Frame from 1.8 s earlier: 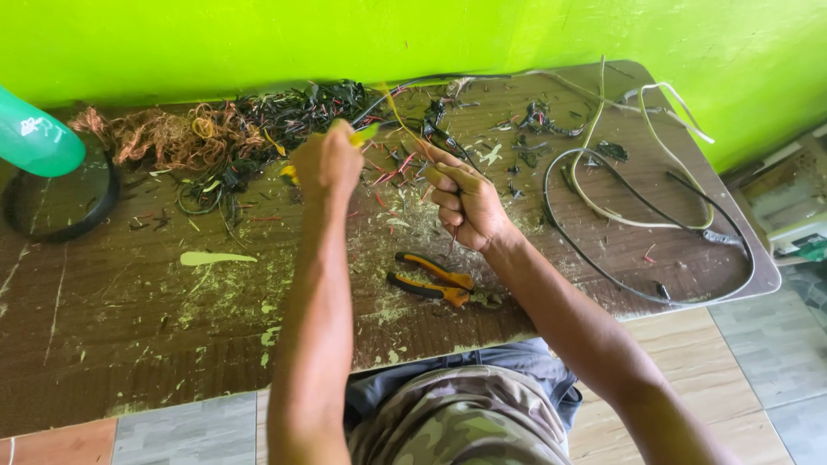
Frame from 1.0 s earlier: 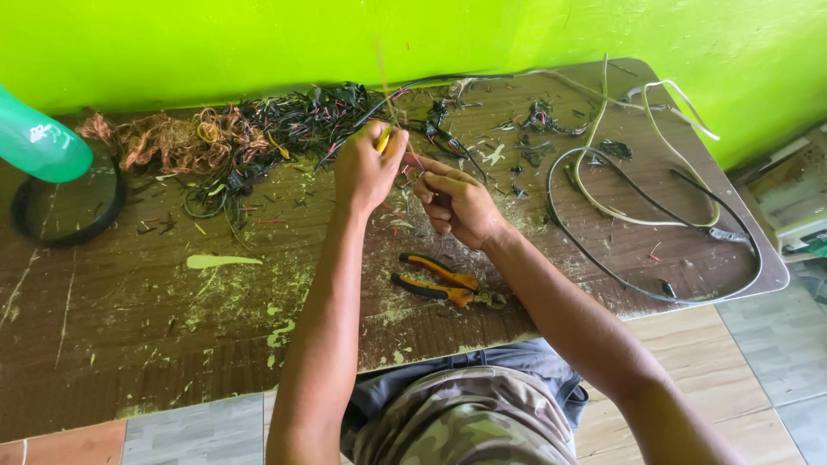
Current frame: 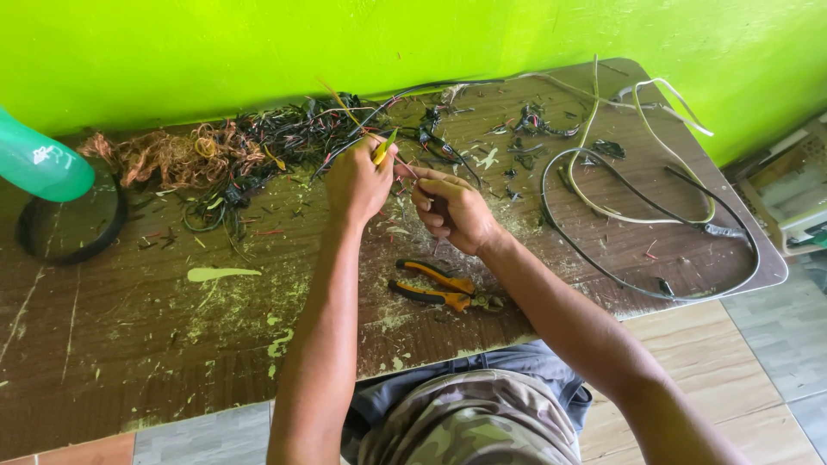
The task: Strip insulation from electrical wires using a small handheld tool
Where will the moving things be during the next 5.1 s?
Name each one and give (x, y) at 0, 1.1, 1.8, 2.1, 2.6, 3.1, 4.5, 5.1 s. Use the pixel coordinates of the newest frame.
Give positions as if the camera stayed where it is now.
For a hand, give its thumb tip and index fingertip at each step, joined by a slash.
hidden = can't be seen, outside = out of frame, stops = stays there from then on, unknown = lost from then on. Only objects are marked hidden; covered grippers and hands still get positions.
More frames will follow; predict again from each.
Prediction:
yellow utility knife: (380, 154) (404, 173) (397, 172) (406, 174) (408, 169) (402, 166) (397, 146) (409, 161)
thin red wire with bare copper end: (395, 156) (408, 152) (398, 155) (411, 147) (417, 144) (414, 144) (413, 127) (417, 134)
left hand: (391, 155)/(392, 158) (392, 173)/(398, 169) (381, 166)/(398, 171) (387, 168)/(401, 167) (398, 149)/(398, 160) (391, 154)/(397, 163) (393, 156)/(404, 144) (393, 166)/(401, 143)
right hand: (422, 179)/(400, 165) (432, 175)/(411, 154) (429, 184)/(412, 170) (429, 177)/(413, 152) (432, 176)/(417, 148) (431, 178)/(416, 150) (426, 155)/(409, 129) (434, 163)/(417, 136)

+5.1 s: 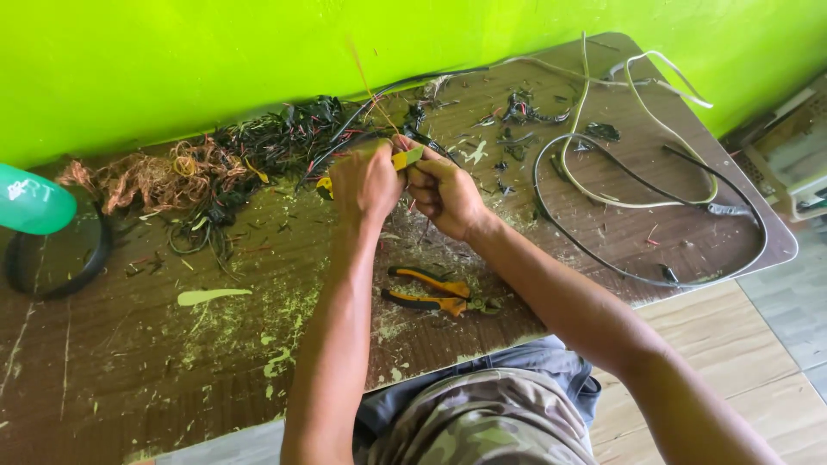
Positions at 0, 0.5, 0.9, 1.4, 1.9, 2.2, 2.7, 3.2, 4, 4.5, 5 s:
yellow utility knife: (394, 163) (393, 159) (393, 162) (388, 161) (352, 153) (350, 149) (356, 150) (363, 156) (374, 157) (383, 168) (387, 169)
thin red wire with bare copper end: (399, 134) (402, 135) (396, 137) (398, 141) (396, 147) (396, 141) (380, 153) (379, 151) (387, 147) stops
left hand: (377, 170)/(385, 144) (380, 141)/(389, 162) (379, 150)/(383, 174) (374, 137)/(390, 160) (366, 153)/(362, 150) (360, 148)/(355, 153) (377, 136)/(379, 158) (377, 153)/(372, 168) (382, 152)/(385, 160) (380, 173)/(381, 167) (378, 175)/(387, 161)
right hand: (419, 163)/(400, 136) (419, 165)/(400, 134) (415, 167)/(399, 141) (417, 168)/(400, 144) (421, 172)/(401, 147) (419, 169)/(399, 144) (401, 178)/(384, 169) (413, 174)/(393, 158) stops

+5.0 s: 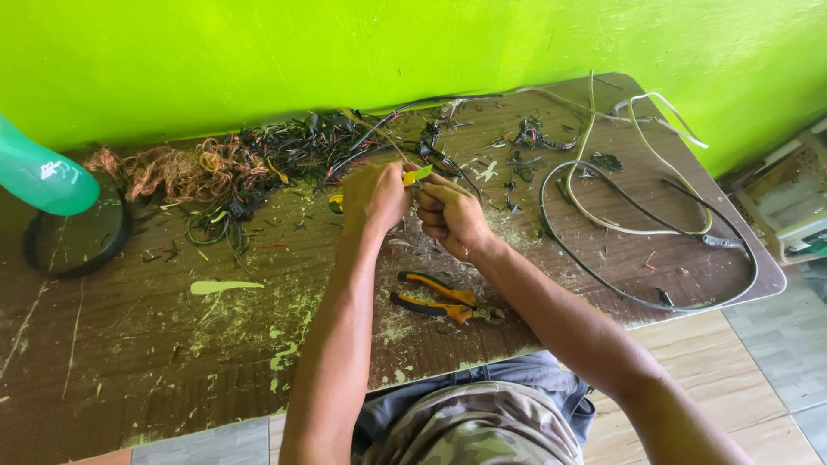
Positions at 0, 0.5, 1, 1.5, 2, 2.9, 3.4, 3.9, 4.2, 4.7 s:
yellow utility knife: (403, 180) (405, 178) (402, 175) (404, 175) (400, 170) (403, 176) (409, 177) (356, 164) (408, 174) (409, 178)
left hand: (394, 184)/(404, 173) (395, 165)/(397, 190) (389, 164)/(395, 187) (404, 166)/(397, 156) (402, 164)/(395, 162) (403, 178)/(404, 177) (393, 167)/(400, 190) (355, 171)/(360, 170) (403, 176)/(413, 173) (412, 167)/(410, 170)
right hand: (426, 188)/(410, 171) (432, 185)/(415, 164) (434, 185)/(421, 168) (434, 188)/(420, 172) (434, 184)/(419, 164) (431, 184)/(415, 161) (435, 181)/(421, 160) (436, 182)/(419, 155) (435, 185)/(420, 163) (434, 182)/(421, 170)

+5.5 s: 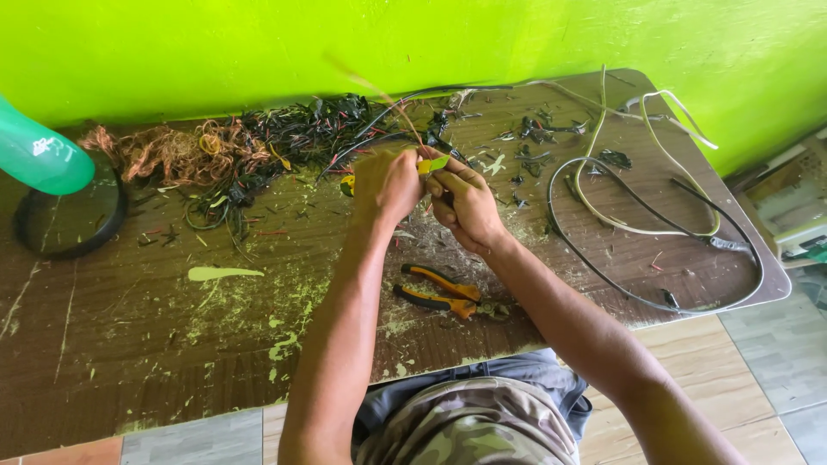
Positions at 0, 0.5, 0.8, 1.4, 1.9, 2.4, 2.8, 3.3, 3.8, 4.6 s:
yellow utility knife: (417, 168) (412, 165) (378, 151) (393, 153) (381, 150) (404, 162) (418, 168) (420, 168) (416, 170) (410, 164)
thin red wire with bare copper end: (421, 143) (419, 146) (419, 145) (413, 145) (402, 159) (415, 150) stops
left hand: (404, 166)/(418, 165) (395, 162)/(410, 158) (377, 160)/(377, 160) (411, 147)/(415, 150) (396, 151)/(391, 161) (409, 165)/(406, 168) (399, 178)/(414, 162) (401, 170)/(416, 160) (398, 155)/(414, 162) (407, 159)/(401, 151)
right hand: (438, 168)/(425, 145) (436, 175)/(422, 156) (440, 171)/(425, 149) (425, 176)/(410, 164) (429, 177)/(412, 162) (438, 174)/(423, 159) (442, 170)/(427, 149) (443, 174)/(430, 157) stops

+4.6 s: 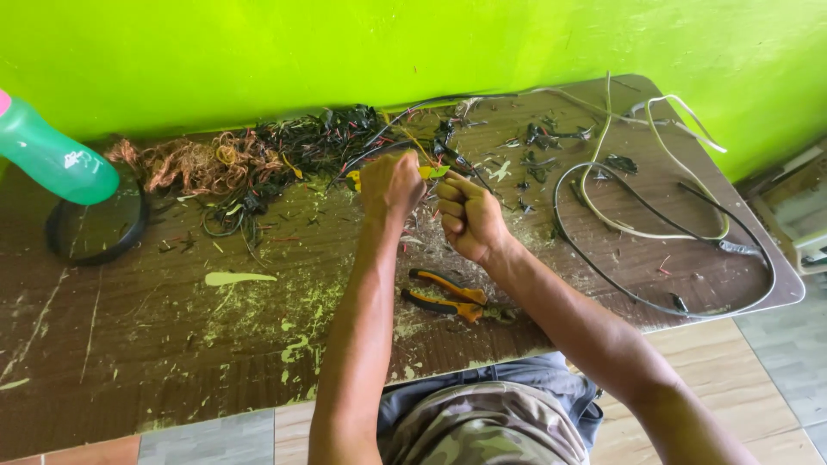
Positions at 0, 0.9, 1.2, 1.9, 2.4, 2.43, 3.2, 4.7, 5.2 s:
yellow utility knife: (417, 173) (394, 154) (396, 156) (420, 182) (423, 178) (422, 176) (382, 168) (404, 175) (369, 163)
thin red wire with bare copper end: (428, 158) (415, 169) (419, 163) (430, 163) stops
left hand: (414, 168)/(409, 160) (408, 155)/(402, 173) (409, 154)/(408, 170) (419, 189)/(421, 180) (408, 159)/(423, 165) (407, 158)/(422, 165) (385, 174)/(389, 176) (396, 179)/(400, 176) (374, 165)/(376, 169)
right hand: (449, 184)/(437, 170) (435, 190)/(417, 178) (442, 187)/(422, 169) (444, 183)/(429, 170) (445, 187)/(432, 174) (444, 186)/(431, 173) (444, 184)/(428, 170) (440, 188)/(423, 170) (441, 186)/(422, 166)

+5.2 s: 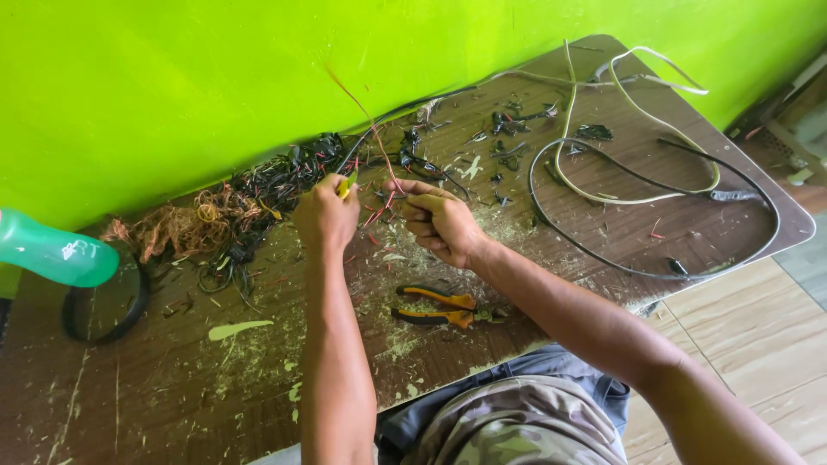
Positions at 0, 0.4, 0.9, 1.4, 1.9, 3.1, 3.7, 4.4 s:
yellow utility knife: (344, 187) (359, 186) (355, 181) (378, 193) (386, 197) (387, 189) (348, 186) (395, 190)
left hand: (349, 189)/(352, 192) (381, 175)/(391, 187) (371, 179)/(379, 194) (386, 198)/(385, 205) (389, 217)/(388, 194) (377, 178)/(380, 183) (351, 186)/(357, 187) (395, 200)/(390, 191)
right hand: (409, 198)/(387, 182) (402, 207)/(380, 197) (403, 210)/(382, 205) (408, 195)/(395, 185) (404, 197)/(393, 187) (407, 193)/(395, 171) stops

